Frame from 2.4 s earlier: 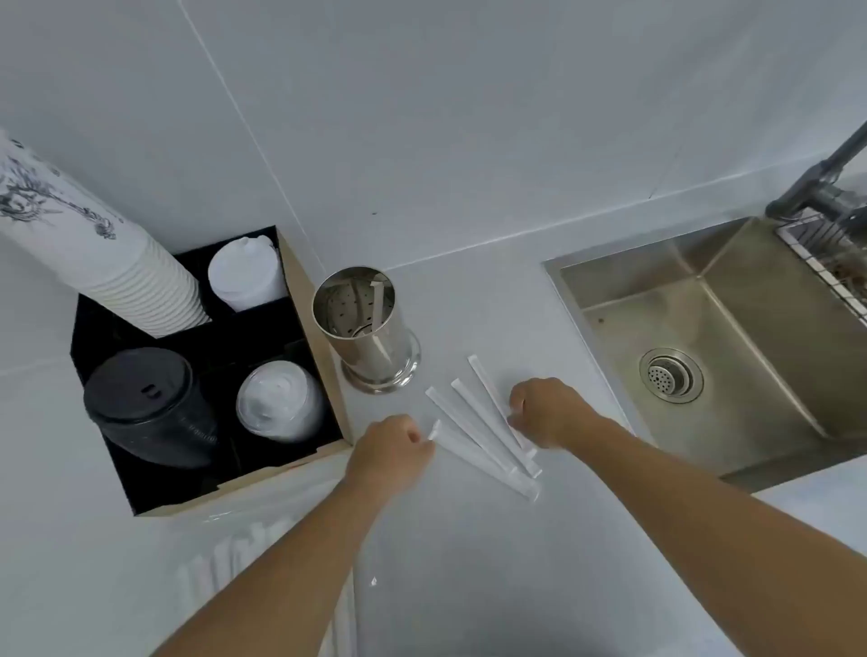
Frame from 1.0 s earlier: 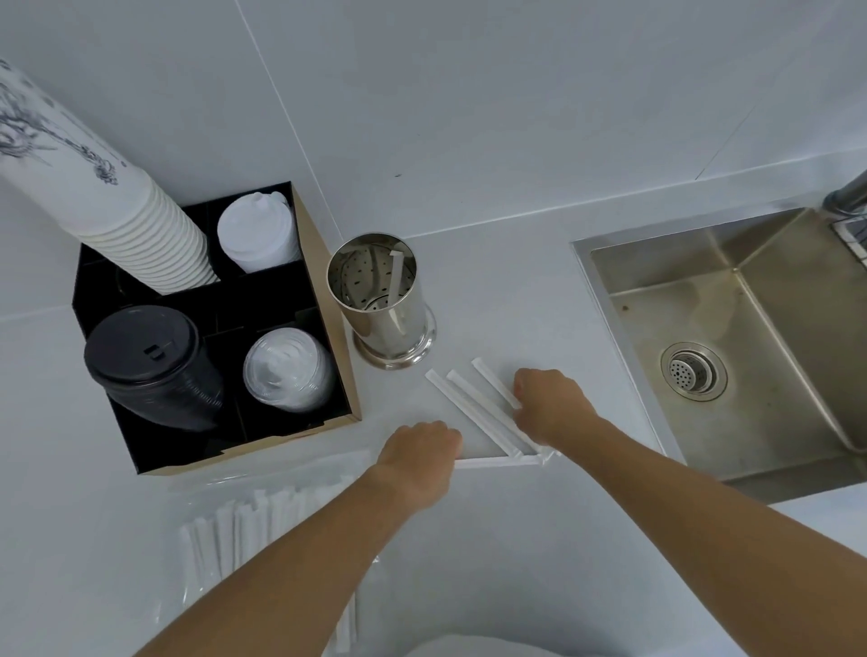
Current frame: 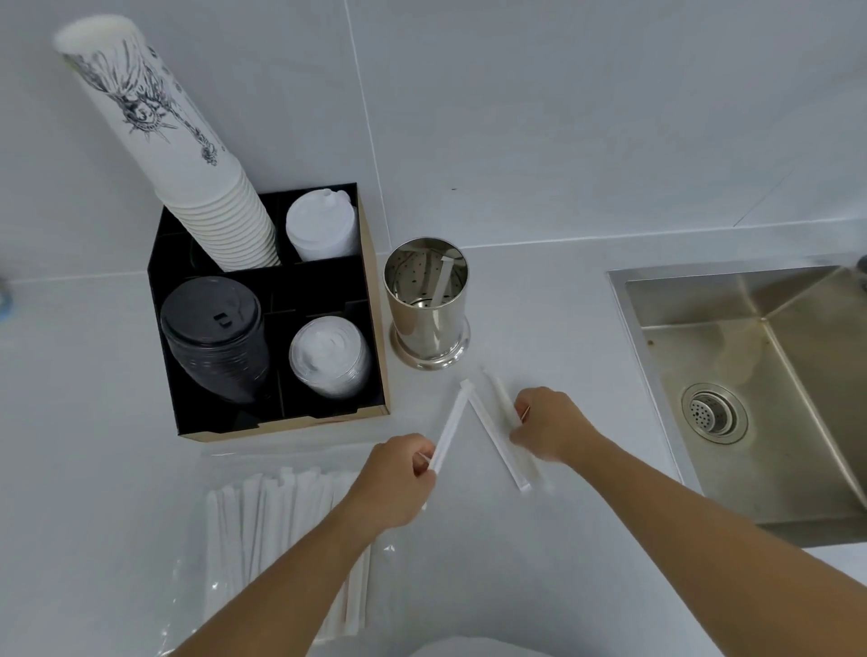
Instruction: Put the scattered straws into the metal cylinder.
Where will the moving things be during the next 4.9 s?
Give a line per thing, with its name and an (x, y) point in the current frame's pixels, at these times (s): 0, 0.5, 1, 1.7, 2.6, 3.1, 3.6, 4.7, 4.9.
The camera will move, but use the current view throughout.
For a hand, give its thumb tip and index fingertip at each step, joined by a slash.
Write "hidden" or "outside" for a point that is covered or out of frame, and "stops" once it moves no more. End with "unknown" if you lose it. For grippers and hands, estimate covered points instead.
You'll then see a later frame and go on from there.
single paper-wrapped straw: (446, 442) (437, 426) (436, 434) (429, 418) (369, 261) (387, 260) (405, 275) (432, 264) hidden
small bunch of wrapped straws: (507, 431) (494, 430) (521, 429) (539, 388) (509, 221) (468, 246) (449, 269) (453, 272) (443, 273)
left hand: (428, 468)/(438, 463) (430, 450)/(428, 445) (426, 447)/(429, 453) (432, 437)/(434, 439) (393, 273)/(388, 272) (392, 264)/(397, 265) (414, 286)/(411, 285) (423, 288)/(444, 285) (418, 291)/(435, 280)
right hand: (527, 433)/(526, 427) (502, 433)/(503, 422) (533, 436)/(530, 427) (542, 401)/(528, 393) (487, 233)/(487, 230) (461, 255)/(456, 248) (449, 284)/(438, 279) (475, 277)/(460, 280) (477, 273)/(468, 272)

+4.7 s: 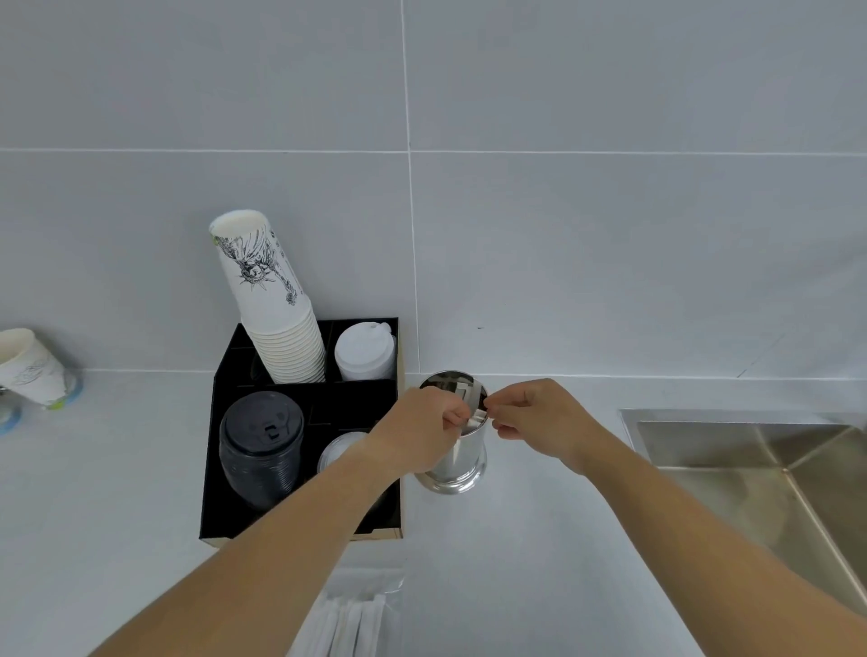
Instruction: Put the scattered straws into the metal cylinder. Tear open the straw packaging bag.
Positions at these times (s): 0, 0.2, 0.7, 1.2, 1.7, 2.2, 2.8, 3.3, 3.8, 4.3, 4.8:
clear plastic straw bag: (344, 623) (344, 623) (344, 623) (344, 623) (346, 648) outside (434, 649) (443, 644) (420, 617) (414, 617) (416, 624)
large bundle of wrapped straws: (341, 631) (341, 631) (341, 631) (341, 631) outside outside (433, 654) (442, 650) (415, 623) (410, 622) (413, 634)
left hand: (450, 419)/(467, 417) (445, 422)/(461, 413) (321, 527)/(333, 522) (148, 639)/(157, 632) (181, 650)/(185, 652) (195, 649)/outside (349, 621)/(348, 642) (385, 638)/(382, 600) outside outside outside
right hand: (496, 413)/(483, 414) (498, 411)/(490, 410) (519, 473)/(502, 478) (442, 625)/(435, 630) outside outside outside outside outside outside outside

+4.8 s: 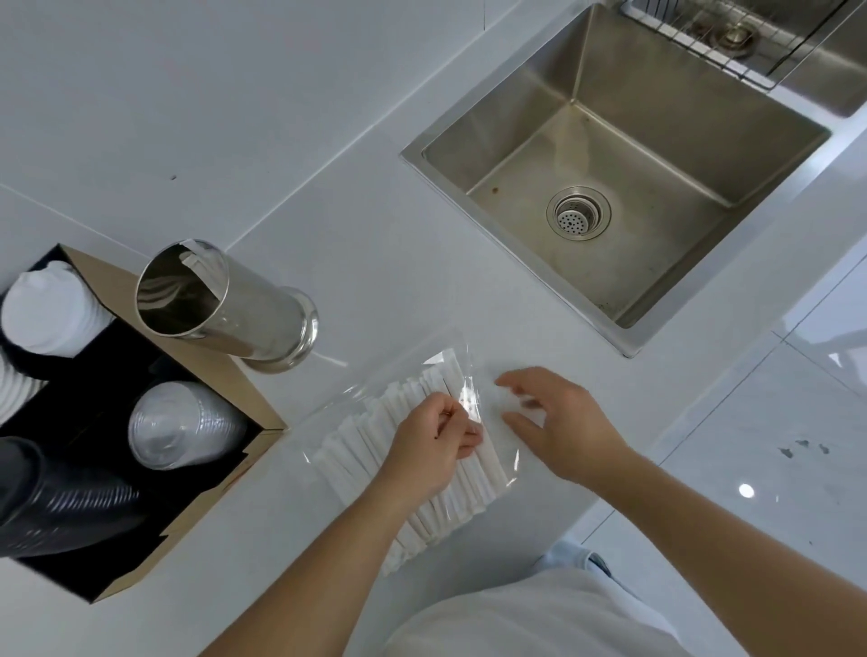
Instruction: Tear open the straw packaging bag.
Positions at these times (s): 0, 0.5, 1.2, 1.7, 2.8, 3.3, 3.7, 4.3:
clear plastic straw bag: (396, 450) (415, 439) (415, 434) (414, 450) (402, 465) (397, 464) (389, 462) (388, 428)
large bundle of wrapped straws: (396, 458) (417, 452) (415, 443) (420, 453) (413, 464) (410, 467) stops
left hand: (459, 412)/(467, 426) (459, 469)/(415, 406) (465, 471)/(418, 411) (450, 484)/(396, 418) (395, 527)/(341, 461) (321, 491)/(327, 510) (261, 451)/(266, 466) (276, 462)/(263, 460)
right hand: (506, 419)/(499, 396) (476, 409)/(486, 408) (455, 391)/(458, 391) (439, 374)/(444, 379) (406, 344)/(408, 357) (398, 322)/(404, 335) (399, 325)/(400, 330) (384, 254)/(387, 253)

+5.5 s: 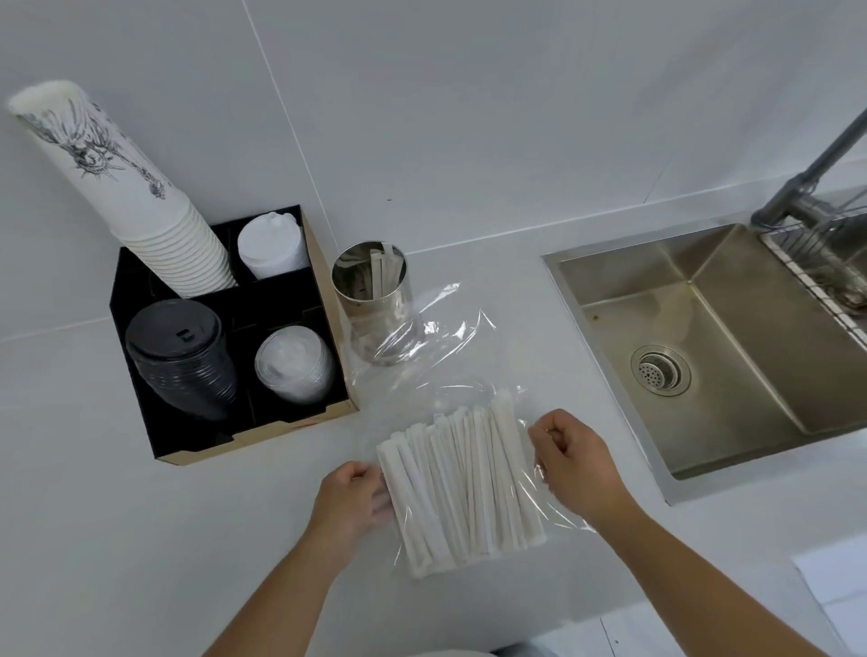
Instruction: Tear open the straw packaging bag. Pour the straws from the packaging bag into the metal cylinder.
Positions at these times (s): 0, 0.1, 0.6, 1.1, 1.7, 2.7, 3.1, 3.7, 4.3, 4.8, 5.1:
clear plastic straw bag: (454, 447) (462, 441) (497, 393) (542, 299) (579, 214) (524, 97) (511, 123) (503, 126) (474, 135) (459, 143) (450, 136)
large bundle of wrapped straws: (462, 485) (470, 480) (514, 444) (527, 352) (536, 302) (511, 213) (512, 252) (528, 241) (521, 236) (497, 249) (483, 242)
left hand: (380, 478)/(385, 482) (388, 478)/(394, 482) (440, 445)/(455, 448) (446, 344)/(476, 342) (493, 277)/(540, 261) (414, 160)/(467, 140) (368, 210)/(408, 186) (349, 238)/(376, 228) (392, 230)/(440, 222) (398, 240)/(440, 217) (386, 237)/(426, 216)
right hand: (537, 433)/(537, 449) (546, 424)/(547, 442) (582, 361)/(600, 381) (593, 184)/(622, 209) outside outside outside/(637, 38) outside/(591, 3) outside outside/(512, 28) outside/(498, 23)

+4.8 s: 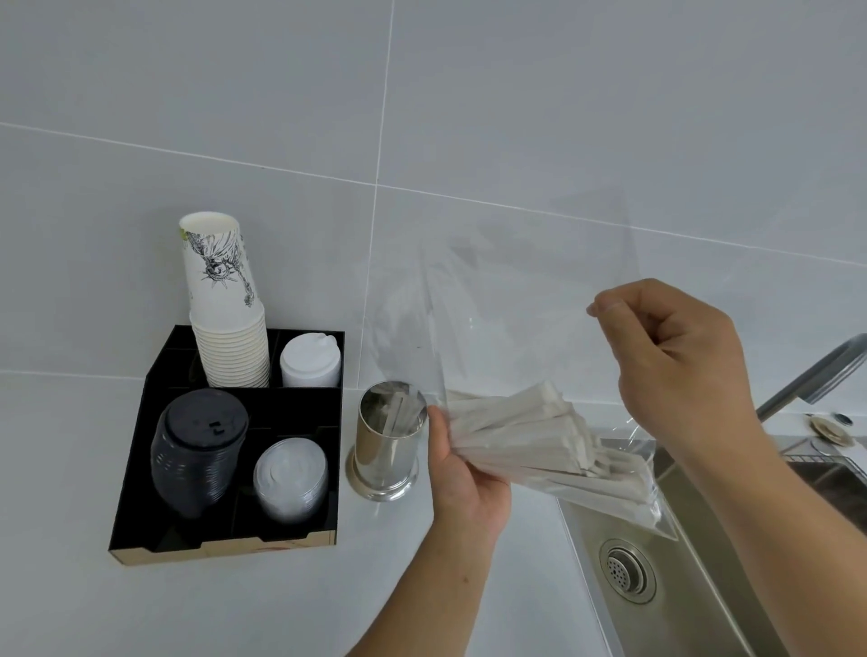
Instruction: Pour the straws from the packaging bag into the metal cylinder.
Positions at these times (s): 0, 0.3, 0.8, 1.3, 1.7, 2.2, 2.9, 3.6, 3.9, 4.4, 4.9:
clear plastic straw bag: (522, 355) (514, 346) (501, 335) (478, 323) (467, 311) (455, 291) (442, 277) (414, 291) (412, 289) (405, 285) (424, 258)
large bundle of wrapped straws: (542, 444) (528, 435) (512, 424) (489, 416) (471, 406) (418, 396) (400, 392) (392, 391) (384, 400) stops
left hand: (443, 399)/(480, 390) (431, 393)/(468, 385) (421, 388)/(452, 376) (409, 391)/(442, 379) (414, 388)/(433, 377) (404, 392)/(432, 385) (408, 393)/(430, 384) (395, 393)/(419, 380) (394, 400)/(428, 393) (401, 404)/(432, 397) (412, 405)/(440, 401)
right hand: (604, 295)/(587, 319) (592, 282)/(576, 309) (578, 261)/(562, 293) (549, 255)/(541, 286) (526, 221)/(521, 253) (488, 183)/(493, 219) (458, 152)/(456, 180) (486, 296)/(458, 258) (476, 257)/(450, 238) (477, 254)/(450, 235) (507, 219)/(484, 188)

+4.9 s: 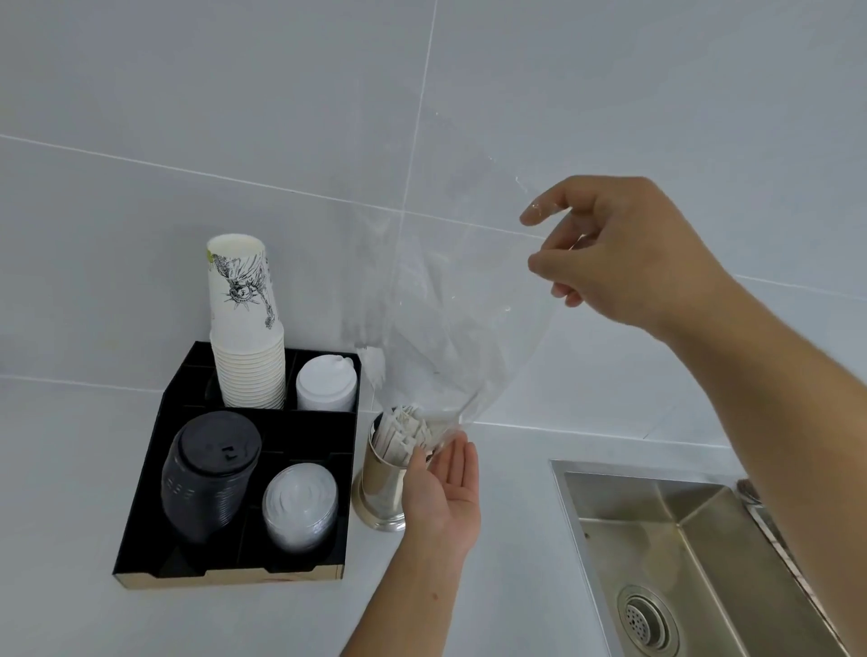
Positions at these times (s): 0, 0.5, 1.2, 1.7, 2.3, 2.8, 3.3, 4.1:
clear plastic straw bag: (450, 291) (458, 281) (440, 305) (437, 311) (434, 294) (445, 283) (444, 295) (443, 273)
left hand: (429, 439)/(458, 436) (427, 448)/(454, 444) (439, 441)/(464, 443) (440, 444)/(451, 440) (442, 440)/(455, 443) (437, 441)/(448, 438) (451, 444)/(463, 440) (438, 444)/(466, 449)
right hand: (542, 259)/(520, 227) (562, 248)/(540, 214) (539, 288)/(516, 258) (518, 300)/(496, 272) (533, 263)/(511, 236) (547, 251)/(525, 221) (534, 265)/(511, 236) (559, 249)/(540, 219)

